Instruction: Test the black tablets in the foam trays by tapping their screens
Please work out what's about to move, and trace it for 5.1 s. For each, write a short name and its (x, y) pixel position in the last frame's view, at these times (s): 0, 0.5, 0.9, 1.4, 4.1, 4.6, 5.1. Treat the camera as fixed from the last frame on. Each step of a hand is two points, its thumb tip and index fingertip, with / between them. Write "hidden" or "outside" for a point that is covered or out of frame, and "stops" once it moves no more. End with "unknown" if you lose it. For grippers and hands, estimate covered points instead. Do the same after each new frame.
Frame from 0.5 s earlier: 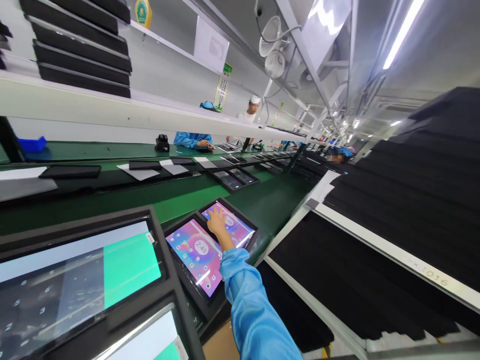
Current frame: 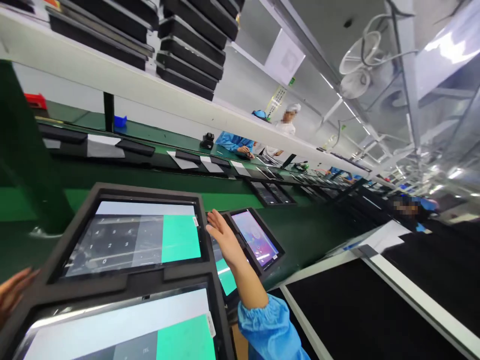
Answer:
right hand: (208, 225)/(211, 209) (191, 239)/(205, 206) (193, 235)/(204, 205) (194, 229)/(205, 205) outside/(224, 288) outside/(223, 286) unknown

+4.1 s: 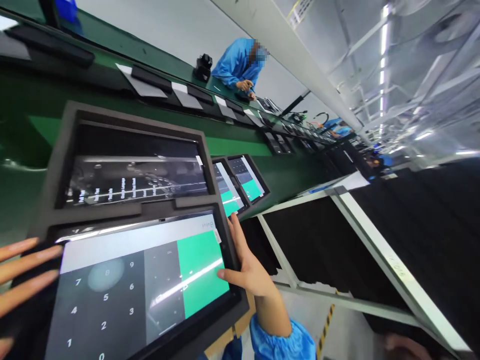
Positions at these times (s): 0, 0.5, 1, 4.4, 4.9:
black foam tray with two tablets: (139, 212) (139, 212) (139, 212) (197, 160) (192, 144)

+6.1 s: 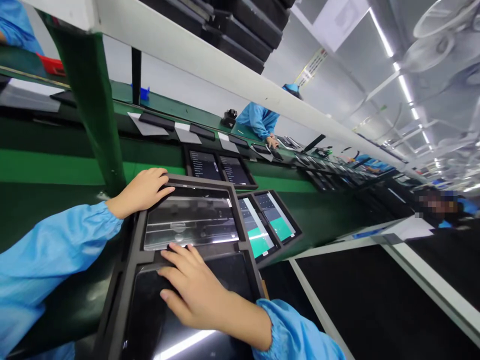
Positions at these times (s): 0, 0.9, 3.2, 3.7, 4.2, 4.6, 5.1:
left hand: (173, 188)/(167, 186) (162, 188)/(160, 186) unknown
right hand: (164, 297)/(158, 275) (145, 309)/(161, 274) (256, 359)/(233, 310) outside/(233, 311) outside/(268, 323) (260, 354)/(262, 323) (256, 332)/(259, 313)

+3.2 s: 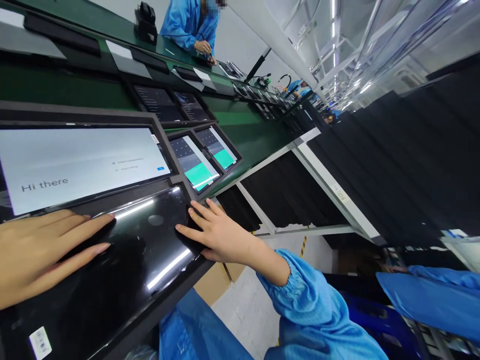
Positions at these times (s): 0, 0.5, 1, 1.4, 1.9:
right hand: (203, 248)/(179, 226) (196, 255)/(178, 227) (205, 254)/(207, 223) (204, 244)/(204, 225) (198, 233)/(202, 219)

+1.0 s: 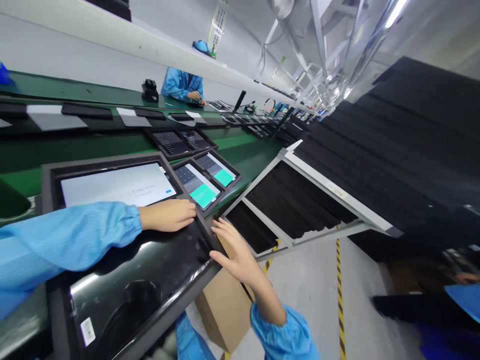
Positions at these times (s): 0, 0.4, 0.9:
right hand: (210, 256)/(209, 230) (208, 250)/(207, 233) (201, 239)/(204, 229)

